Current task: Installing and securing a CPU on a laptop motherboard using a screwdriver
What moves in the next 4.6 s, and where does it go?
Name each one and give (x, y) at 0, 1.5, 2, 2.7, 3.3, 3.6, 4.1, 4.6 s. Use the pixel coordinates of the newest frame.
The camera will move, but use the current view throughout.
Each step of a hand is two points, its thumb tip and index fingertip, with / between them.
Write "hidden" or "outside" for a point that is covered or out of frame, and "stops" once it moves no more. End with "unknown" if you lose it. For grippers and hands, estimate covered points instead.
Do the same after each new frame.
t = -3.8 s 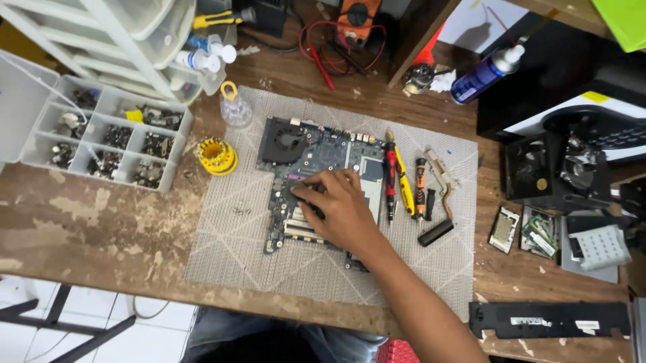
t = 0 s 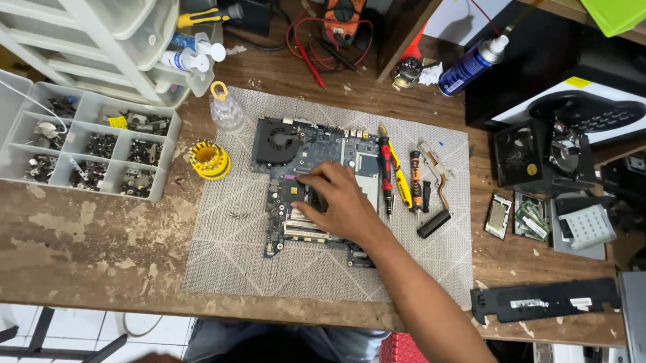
left hand: outside/(133, 345) (264, 201)/(280, 198) (266, 198)/(278, 192) (264, 201)/(280, 199) (264, 194)/(283, 186) (264, 199)/(280, 194) (262, 209)/(278, 204) (263, 209)/(278, 204)

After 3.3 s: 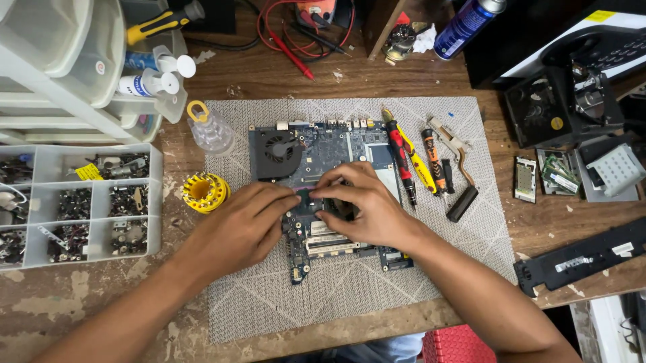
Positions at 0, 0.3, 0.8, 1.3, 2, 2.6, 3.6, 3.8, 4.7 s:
left hand: (277, 218)/(297, 204) (278, 222)/(294, 212) (278, 233)/(294, 223) (278, 232)/(294, 223) (289, 223)/(301, 194) (291, 203)/(302, 194) (290, 219)/(298, 210) (292, 225)/(294, 219) (293, 222)/(294, 212)

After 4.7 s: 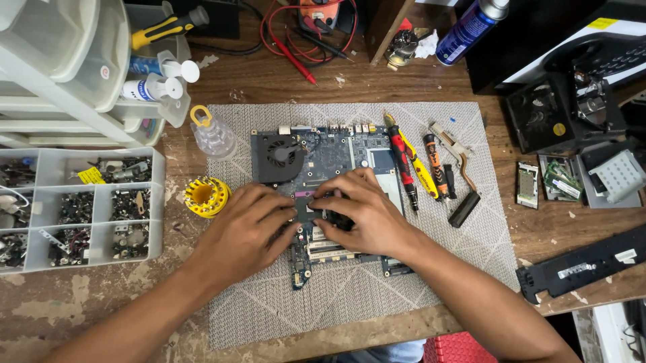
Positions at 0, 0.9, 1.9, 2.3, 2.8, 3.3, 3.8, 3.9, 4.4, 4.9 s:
left hand: (294, 227)/(295, 218) (293, 227)/(294, 220) (293, 231)/(299, 220) (273, 236)/(309, 224) (282, 236)/(302, 223) (290, 226)/(301, 215) (278, 235)/(292, 225) (280, 234)/(293, 224) (295, 225)/(303, 206) (290, 215)/(299, 212)
right hand: (317, 223)/(311, 210) (313, 222)/(313, 212) (340, 221)/(312, 187) (345, 199)/(322, 170) (322, 219)/(314, 192) (315, 224)/(310, 203) (313, 224)/(308, 211) (311, 225)/(307, 213) (317, 211)/(310, 210) (327, 220)/(315, 210)

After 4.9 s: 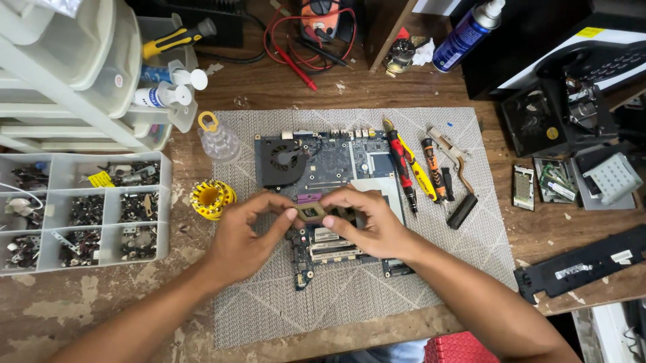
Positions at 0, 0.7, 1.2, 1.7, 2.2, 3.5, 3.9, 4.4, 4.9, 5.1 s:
small square CPU chip: (310, 213) (308, 222) (311, 229) (307, 233) (306, 236) (306, 244) stops
left hand: (294, 216)/(302, 214) (293, 221)/(300, 213) (294, 232)/(300, 224) (291, 231)/(301, 223) (291, 235)/(303, 225) (296, 246)/(304, 233) stops
right hand: (329, 221)/(318, 211) (326, 231)/(312, 222) (330, 235)/(315, 219) (323, 240)/(312, 218) (318, 244)/(312, 229) (318, 251)/(321, 255) (312, 251)/(321, 250) stops

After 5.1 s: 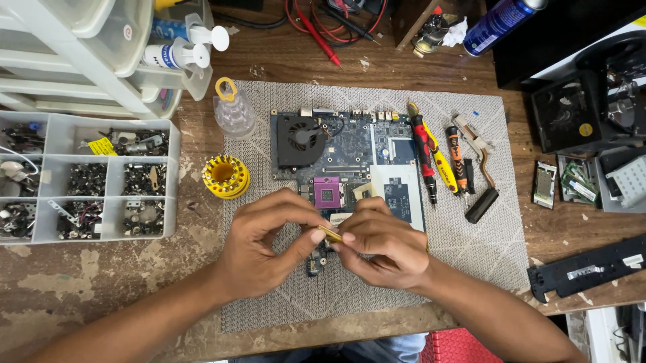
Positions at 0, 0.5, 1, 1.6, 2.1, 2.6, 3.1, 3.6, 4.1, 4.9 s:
small square CPU chip: (330, 233) (331, 234) (329, 234) (330, 224) (331, 224) (329, 227) (335, 195) (326, 198) stops
left hand: (323, 236)/(326, 224) (324, 234)/(329, 222) (322, 236)/(328, 225) (321, 235)/(326, 204) (323, 224)/(326, 198) (318, 220)/(325, 206) (298, 198)/(317, 174) (304, 204)/(321, 185) (307, 210)/(315, 202) (311, 217)/(315, 199)
right hand: (332, 243)/(345, 242) (334, 242)/(347, 243) (332, 245)/(345, 246) (348, 235)/(350, 212) (350, 236)/(351, 213) (343, 241)/(341, 229) (341, 208)/(333, 194) (335, 210)/(329, 201) (338, 210)/(332, 202) (337, 212)/(333, 197)

